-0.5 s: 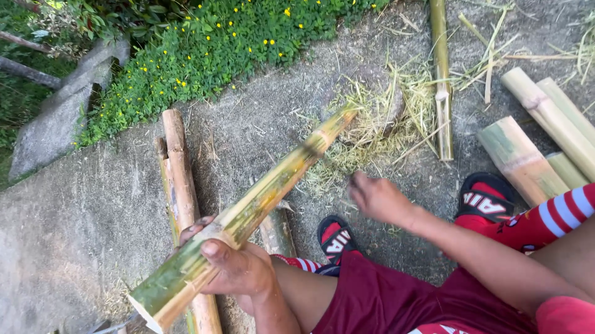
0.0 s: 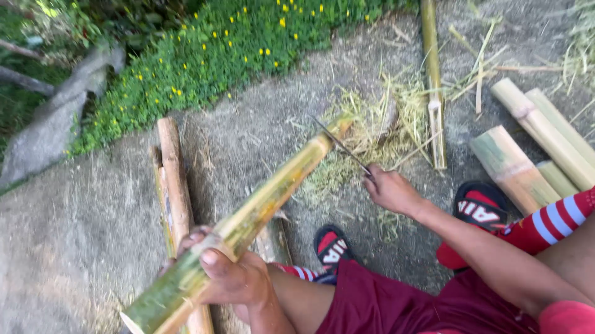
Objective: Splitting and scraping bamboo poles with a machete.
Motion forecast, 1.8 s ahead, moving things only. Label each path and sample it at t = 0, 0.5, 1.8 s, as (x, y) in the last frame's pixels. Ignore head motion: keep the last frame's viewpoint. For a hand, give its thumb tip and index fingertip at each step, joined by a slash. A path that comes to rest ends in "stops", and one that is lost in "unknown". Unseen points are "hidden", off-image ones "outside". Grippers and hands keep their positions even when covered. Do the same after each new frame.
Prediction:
left hand: (206, 259)/(163, 266) (205, 248)/(163, 260) (197, 241)/(167, 250)

